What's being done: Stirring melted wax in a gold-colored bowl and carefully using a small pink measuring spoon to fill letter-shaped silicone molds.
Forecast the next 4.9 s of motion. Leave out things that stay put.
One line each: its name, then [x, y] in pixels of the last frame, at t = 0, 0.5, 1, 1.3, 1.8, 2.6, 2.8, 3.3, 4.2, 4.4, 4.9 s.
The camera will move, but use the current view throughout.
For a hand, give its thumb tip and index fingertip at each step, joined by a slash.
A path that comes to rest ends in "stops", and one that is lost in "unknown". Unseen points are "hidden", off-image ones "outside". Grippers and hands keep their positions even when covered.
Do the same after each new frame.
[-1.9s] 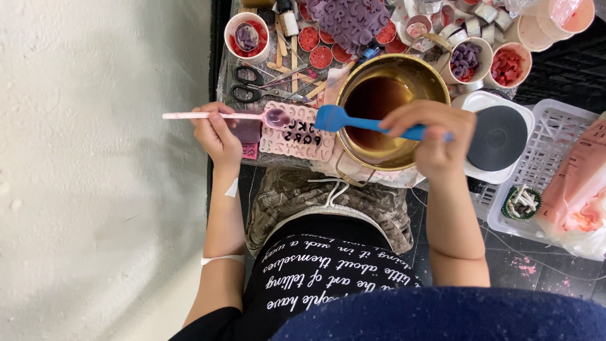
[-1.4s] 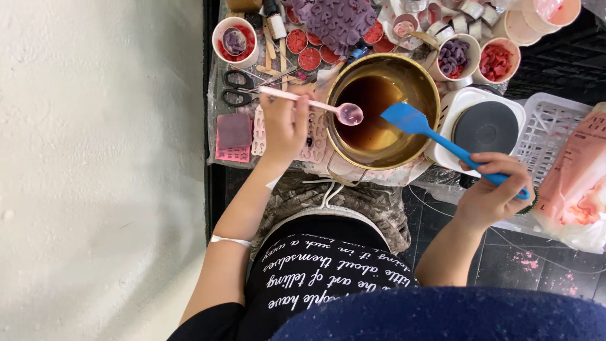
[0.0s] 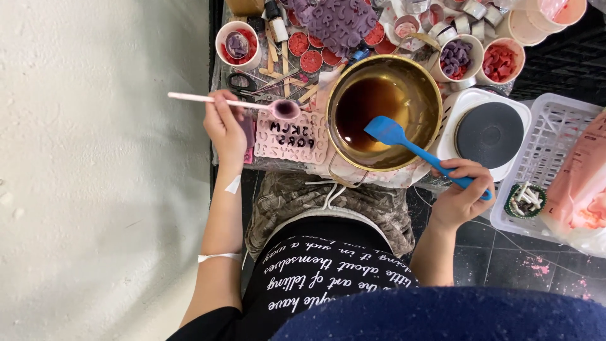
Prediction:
pink long-handled spoon: [239, 103] [244, 115] [257, 123] [274, 116] [325, 109] [251, 104] [227, 109] [234, 114] [327, 109] [328, 108] [302, 102]
blue silicone spatula: [424, 154] [422, 154] [423, 155] [427, 156] [424, 160] [422, 154] [418, 154] [417, 154] [428, 165] [411, 156] [420, 156]
left hand: [221, 96]/[236, 99] [236, 111]/[242, 112] [250, 121]/[254, 122] [264, 114]/[271, 114] [319, 101]/[316, 103] [237, 96]/[252, 102] [208, 103]/[224, 106] [222, 110]/[232, 111] [325, 97]/[321, 99] [325, 96]/[323, 97] [288, 91]/[301, 100]
right hand: [490, 177]/[458, 174] [486, 177]/[454, 173] [488, 178]/[457, 175] [493, 180]/[461, 176] [483, 182]/[451, 179] [487, 177]/[455, 174] [482, 175]/[452, 173] [480, 174]/[449, 172] [492, 183]/[459, 182] [465, 173]/[436, 172] [482, 175]/[451, 173]

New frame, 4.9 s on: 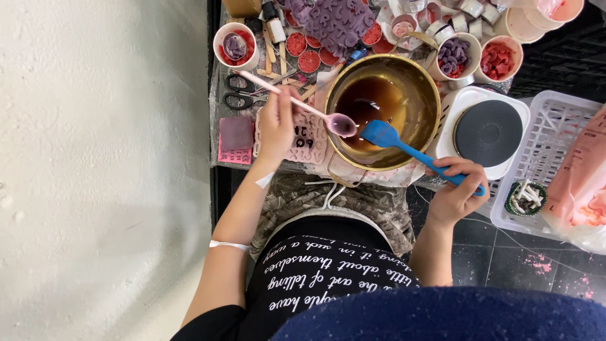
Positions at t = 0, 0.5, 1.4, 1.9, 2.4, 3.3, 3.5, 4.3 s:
pink long-handled spoon: [300, 103] [217, 110] [219, 121] [208, 128] [206, 130] [217, 127] [251, 118] [336, 112]
blue silicone spatula: [419, 156] [416, 153] [428, 153] [316, 118] [317, 116] [370, 121] [432, 135] [411, 161]
left hand: [286, 92]/[299, 101] [199, 105]/[214, 107] [208, 118]/[217, 119] [196, 127]/[207, 128] [194, 128]/[206, 129] [200, 126]/[213, 125] [238, 113]/[249, 114] [335, 96]/[332, 96]
right hand: [482, 175]/[451, 173] [478, 170]/[448, 170] [502, 179]/[469, 171] [343, 112]/[336, 120] [339, 99]/[335, 114] [418, 99]/[397, 118] [519, 138]/[481, 152] [464, 167]/[437, 172]

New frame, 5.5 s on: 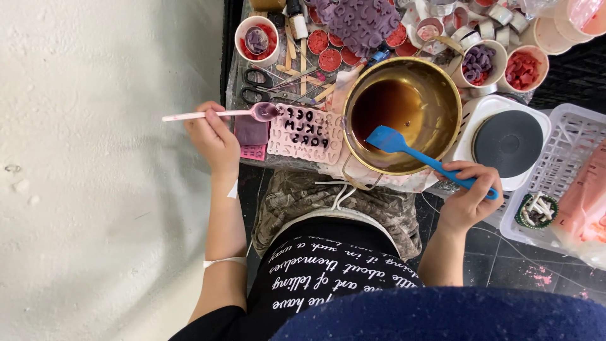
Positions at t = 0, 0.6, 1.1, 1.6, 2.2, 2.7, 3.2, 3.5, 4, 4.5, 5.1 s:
pink long-handled spoon: [223, 114] [228, 128] [238, 141] [300, 122] [341, 108] [264, 106] [218, 120] [232, 128] [236, 137] [334, 108] [335, 108]
blue silicone spatula: [429, 161] [429, 162] [436, 161] [455, 173] [421, 161] [444, 162] [435, 160] [433, 160] [432, 159] [455, 172] [425, 164]
left hand: [211, 110]/[220, 111] [218, 125]/[227, 127] [233, 144]/[238, 138] [295, 118]/[298, 120] [336, 100]/[339, 102] [247, 96]/[264, 103] [200, 117]/[217, 117] [221, 126]/[231, 127] [230, 139]/[237, 135] [328, 103]/[332, 105] [328, 100]/[332, 100]
right hand: [494, 175]/[463, 176] [493, 176]/[463, 177] [502, 179]/[471, 179] [522, 193]/[491, 192] [477, 177]/[450, 176] [512, 189]/[480, 187] [502, 181]/[473, 178] [499, 180]/[471, 179] [506, 190]/[476, 184] [523, 194]/[489, 193] [489, 187]/[460, 183]

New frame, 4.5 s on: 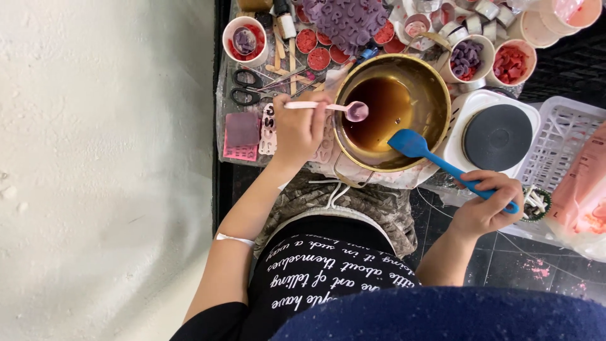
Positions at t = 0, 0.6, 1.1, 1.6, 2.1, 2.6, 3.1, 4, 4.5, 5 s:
pink long-handled spoon: [328, 106] [329, 106] [247, 108] [219, 125] [226, 132] [336, 107] [328, 105] [227, 117] [239, 125] [285, 97]
blue silicone spatula: [449, 168] [419, 161] [429, 162] [427, 161] [432, 161] [449, 171] [420, 160] [428, 158] [438, 158] [431, 159]
left hand: [322, 101]/[325, 103] [322, 99]/[326, 99] [233, 100]/[249, 105] [205, 119]/[216, 122] [217, 131]/[227, 129] [334, 97]/[331, 97] [321, 95]/[327, 100] [211, 108]/[224, 112] [229, 120]/[239, 119] [275, 91]/[286, 92]
right hand: [516, 188]/[483, 189] [482, 182]/[454, 179] [495, 185]/[466, 181] [493, 183]/[465, 179] [502, 186]/[470, 178] [508, 199]/[484, 194] [486, 176]/[455, 177] [495, 180]/[468, 176] [509, 183]/[481, 177] [512, 190]/[483, 183]

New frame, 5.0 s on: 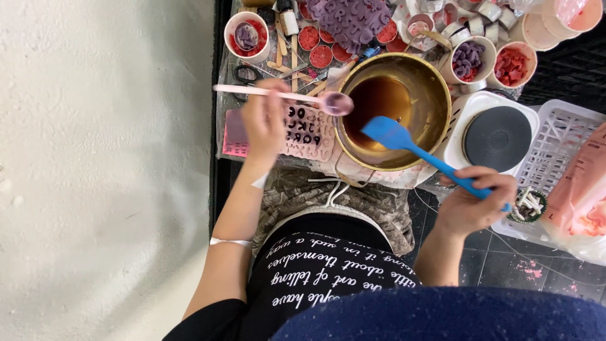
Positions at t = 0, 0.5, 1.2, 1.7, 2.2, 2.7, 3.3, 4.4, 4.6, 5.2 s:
pink long-handled spoon: [287, 96] [194, 117] [199, 118] [229, 107] [327, 105] [307, 102] [232, 120] [335, 94] [331, 96] [251, 98]
blue silicone spatula: [432, 159] [302, 144] [304, 178] [396, 152] [436, 164] [423, 161] [430, 158] [442, 165] [418, 157] [425, 154]
left hand: [276, 90]/[287, 91] [174, 115]/[191, 113] [182, 114]/[197, 112] [215, 103]/[229, 103] [325, 98]/[323, 95] [298, 95]/[308, 99] [216, 112]/[232, 117] [331, 84]/[330, 84] [327, 88]/[329, 88] [240, 86]/[255, 96]
right hand: [512, 190]/[483, 183] [311, 180]/[310, 161] [314, 220]/[316, 199] [465, 178]/[435, 173] [497, 192]/[472, 186] [487, 182]/[462, 179] [495, 182]/[470, 179] [506, 191]/[480, 185] [476, 177]/[452, 175] [491, 176]/[466, 174]

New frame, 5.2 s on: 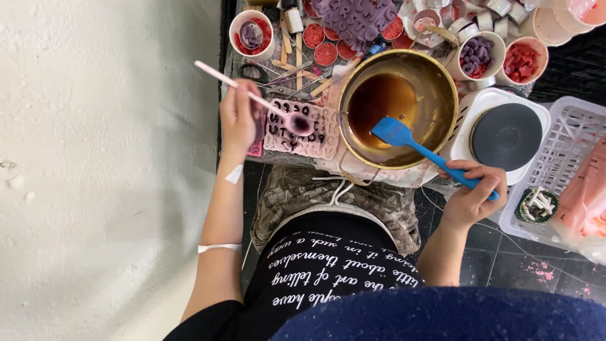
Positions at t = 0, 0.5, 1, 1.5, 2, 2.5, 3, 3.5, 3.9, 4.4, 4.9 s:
pink long-handled spoon: [257, 99] [235, 112] [244, 125] [251, 132] [232, 127] [221, 127] [217, 125] [220, 125] [221, 125] [309, 97] [329, 107]
blue silicone spatula: [431, 155] [431, 155] [431, 156] [443, 156] [372, 140] [355, 124] [309, 152] [338, 168] [358, 162] [445, 149] [425, 160]
left hand: [246, 87]/[261, 97] [224, 100]/[236, 107] [238, 116]/[243, 121] [250, 123]/[250, 129] [225, 118]/[233, 122] [211, 119]/[221, 124] [207, 119]/[217, 123] [209, 118]/[219, 122] [213, 118]/[223, 122] [300, 90]/[307, 92] [325, 100]/[327, 101]
right hand: [499, 178]/[473, 175] [497, 180]/[472, 177] [499, 180]/[474, 177] [521, 193]/[495, 183] [414, 141]/[414, 139] [398, 103]/[390, 108] [326, 168]/[325, 164] [357, 179]/[353, 182] [386, 167]/[374, 172] [513, 179]/[485, 173] [483, 179]/[455, 179]

